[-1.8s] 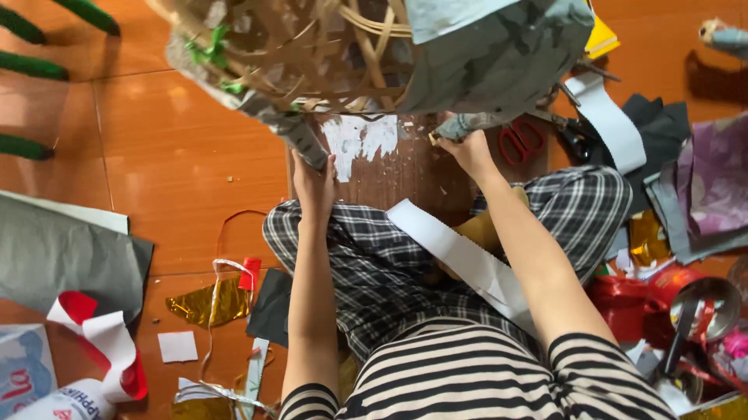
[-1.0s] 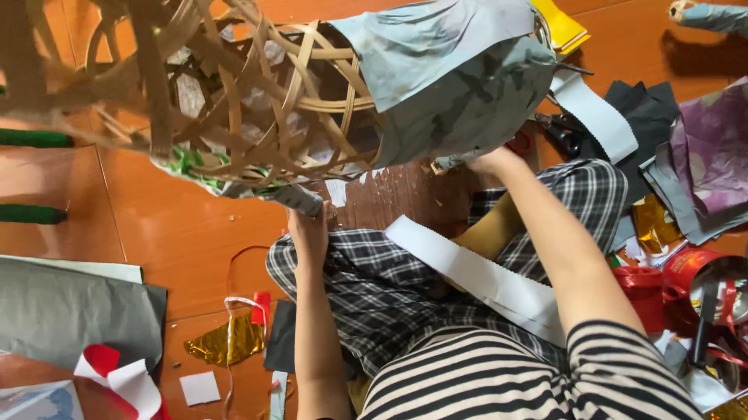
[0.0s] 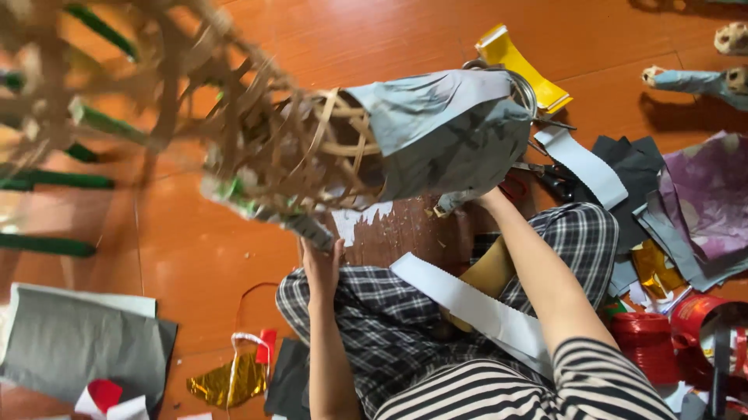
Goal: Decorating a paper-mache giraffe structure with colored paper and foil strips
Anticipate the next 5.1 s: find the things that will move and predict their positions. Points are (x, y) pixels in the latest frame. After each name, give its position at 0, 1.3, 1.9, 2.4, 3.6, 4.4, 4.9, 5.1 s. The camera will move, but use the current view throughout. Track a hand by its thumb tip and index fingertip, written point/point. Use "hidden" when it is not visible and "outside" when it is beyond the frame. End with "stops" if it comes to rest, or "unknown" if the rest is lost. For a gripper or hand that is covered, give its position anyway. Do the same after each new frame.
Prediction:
paper-covered bamboo giraffe frame: (356, 140) (449, 108) (446, 104) (444, 82) (278, 136) (377, 154) stops
black paper piece: (290, 376) (290, 376) (290, 376) (290, 376) (290, 376) (290, 376) (290, 376) (305, 307)
left hand: (342, 240)/(310, 227) (360, 229)/(337, 207) (351, 230)/(331, 214) (308, 225)/(295, 224) (323, 259)/(345, 250) (270, 324)/(273, 330) (287, 318)/(269, 316) (304, 294)/(294, 298)
right hand: (453, 215)/(463, 179) (455, 209)/(462, 196) (453, 210)/(462, 190) (430, 226)/(435, 220) (497, 248)/(490, 234) (534, 182)/(531, 178) (504, 191)/(498, 187) (422, 269)/(405, 264)

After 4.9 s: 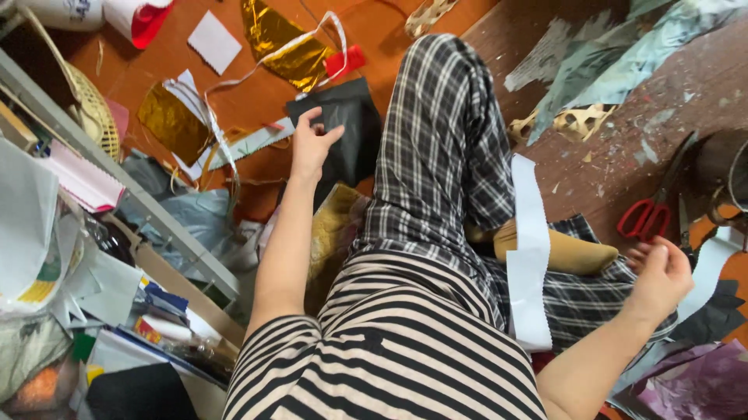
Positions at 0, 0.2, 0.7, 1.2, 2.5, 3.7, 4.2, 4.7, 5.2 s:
black paper piece: (345, 131) (394, 164) (488, 212) (480, 221) (520, 186) (546, 203) (536, 214) (536, 200) (521, 205)
left hand: (339, 132)/(322, 111) (404, 150)/(392, 144) (462, 191)/(469, 176) (476, 201)/(473, 195) (501, 201)/(500, 184) (574, 200)/(572, 155) (554, 194)/(555, 157) (562, 191)/(554, 174) (547, 197)/(548, 151)
right hand: (660, 248)/(657, 238) (525, 240)/(515, 220) (502, 235)/(502, 221) (496, 233)/(545, 205) (551, 225)/(553, 224) (556, 218)/(572, 205) (532, 259)/(558, 250) (539, 202)/(547, 200) (550, 205)/(568, 194)

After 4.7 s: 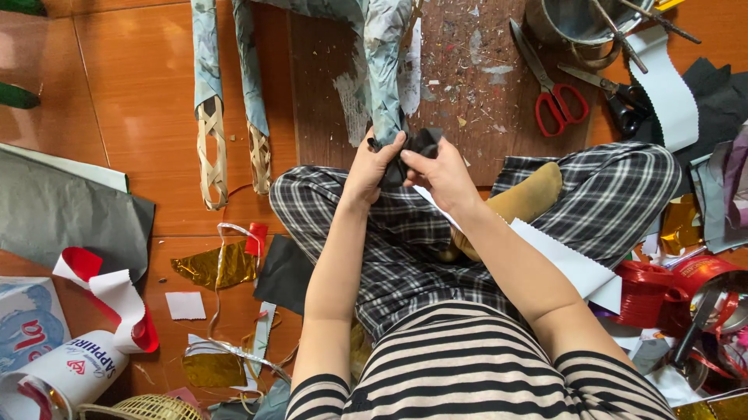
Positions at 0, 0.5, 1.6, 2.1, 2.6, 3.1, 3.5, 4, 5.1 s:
paper-covered bamboo giraffe frame: (374, 18) (374, 18) (288, 9) outside outside outside (284, 44) stops
black paper piece: (403, 154) (391, 168) (376, 164) (368, 156) (362, 168) (364, 169) (370, 169) hidden hidden
purple foil strip with white back: (547, 251) (547, 251) (531, 238) (561, 114) (606, 119) (500, 124) (497, 175) (494, 208) (512, 173)
left hand: (404, 134)/(396, 127) (401, 146)/(384, 117) (368, 127)/(381, 126) (359, 123)/(374, 118) (348, 136)/(364, 133) (353, 137)/(369, 135) (333, 121)/(361, 117) (348, 170)/(353, 171) (408, 199)/(361, 159)
right hand: (404, 154)/(412, 145) (397, 153)/(394, 137) (441, 170)/(451, 173) (583, 119)/(576, 113) outside (492, 8)/outside (385, 155)/(366, 145) (396, 215)/(382, 189) (401, 175)/(412, 189)

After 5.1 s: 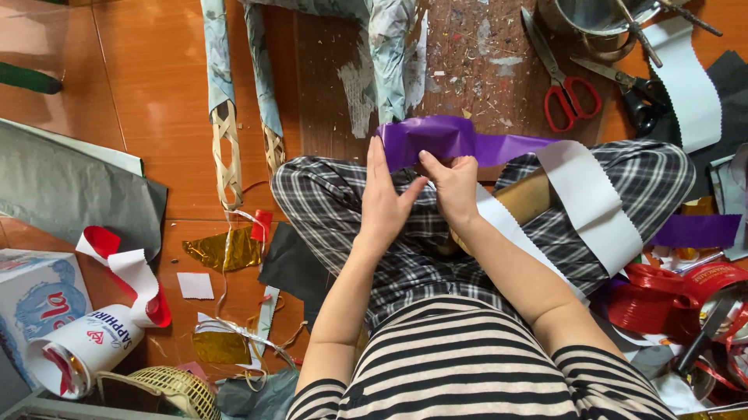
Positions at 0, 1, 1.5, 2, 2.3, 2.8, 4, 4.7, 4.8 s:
paper-covered bamboo giraffe frame: (351, 9) (351, 9) (351, 9) (351, 9) (351, 9) (351, 9) outside outside outside
purple foil strip with white back: (532, 149) (518, 151) (434, 137) (451, 89) (483, 126) (458, 114) (437, 113) (399, 143) (395, 143)
left hand: (425, 178)/(379, 138) (399, 157)/(382, 139) (397, 174)/(352, 139) (462, 160)/(497, 90) (417, 148)/(388, 127) (421, 155)/(395, 130) (421, 133)/(389, 109) (422, 142)/(376, 110) (416, 137)/(358, 103)
right hand: (419, 153)/(429, 167) (403, 153)/(406, 131) (375, 138)/(379, 139) (390, 143)/(413, 131) (417, 135)/(417, 150) (392, 127)/(396, 114) (458, 97)/(457, 99) (370, 103)/(377, 114) (374, 100)/(377, 101)

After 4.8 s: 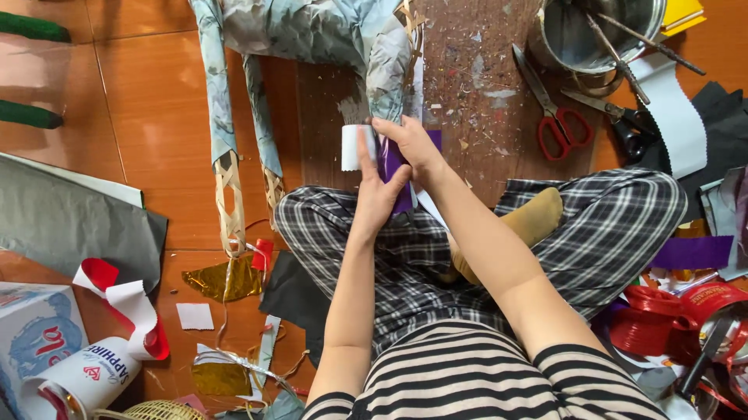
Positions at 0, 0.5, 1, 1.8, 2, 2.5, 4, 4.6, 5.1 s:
paper-covered bamboo giraffe frame: (304, 29) (295, 28) (302, 24) (306, 27) (313, 28) (305, 30) (309, 30) (275, 33) (292, 54)
black paper piece: (405, 222) (405, 222) (405, 222) (405, 222) (405, 222) (405, 222) (405, 222) (405, 222) (439, 171)
purple foil strip with white back: (395, 163) (390, 118) (409, 117) (382, 147) (381, 143) (397, 106) (387, 122) (367, 123) (361, 81)
left hand: (415, 159)/(358, 125) (427, 124)/(420, 58) (400, 141)/(356, 113) (408, 147)/(360, 113) (409, 146)/(353, 105) (401, 139)/(405, 126) (407, 156)/(366, 114) (253, 257)/(223, 261) (250, 224)/(245, 218)
right hand: (374, 121)/(378, 121) (389, 138)/(401, 131) (424, 132)/(409, 147) (392, 90)/(377, 113) (395, 87)/(355, 88) (411, 95)/(404, 88) (404, 58)/(429, 27) (378, 171)/(387, 134) (386, 158)/(402, 123)

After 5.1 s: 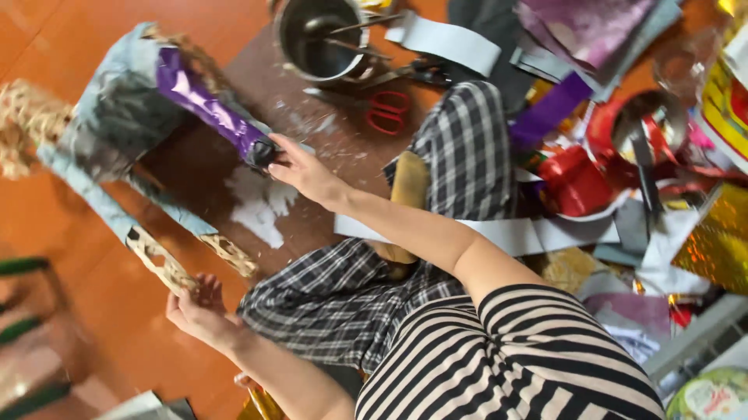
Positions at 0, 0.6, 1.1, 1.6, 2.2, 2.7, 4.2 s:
paper-covered bamboo giraffe frame: (123, 111) (218, 98) stops
black paper piece: (263, 153) hidden hidden hidden hidden hidden (385, 103)
black paper piece: (257, 333) (257, 333) (257, 333) (243, 315) (96, 415) (288, 210) (220, 229)
purple foil strip with white back: (208, 107) (305, 77) stops
left hand: (177, 290)/(171, 287) (164, 333)/(163, 334) (254, 326)/(260, 333) (269, 319)/(270, 324) (171, 339)/(172, 338) (261, 222)/(252, 208) (276, 195)/(272, 195)
right hand: (271, 167)/(271, 129) (369, 134)/(359, 126) (361, 109)/(358, 106) (352, 116)/(349, 112) (325, 114)/(320, 116) (346, 143)/(329, 164) (256, 174)/(265, 168)

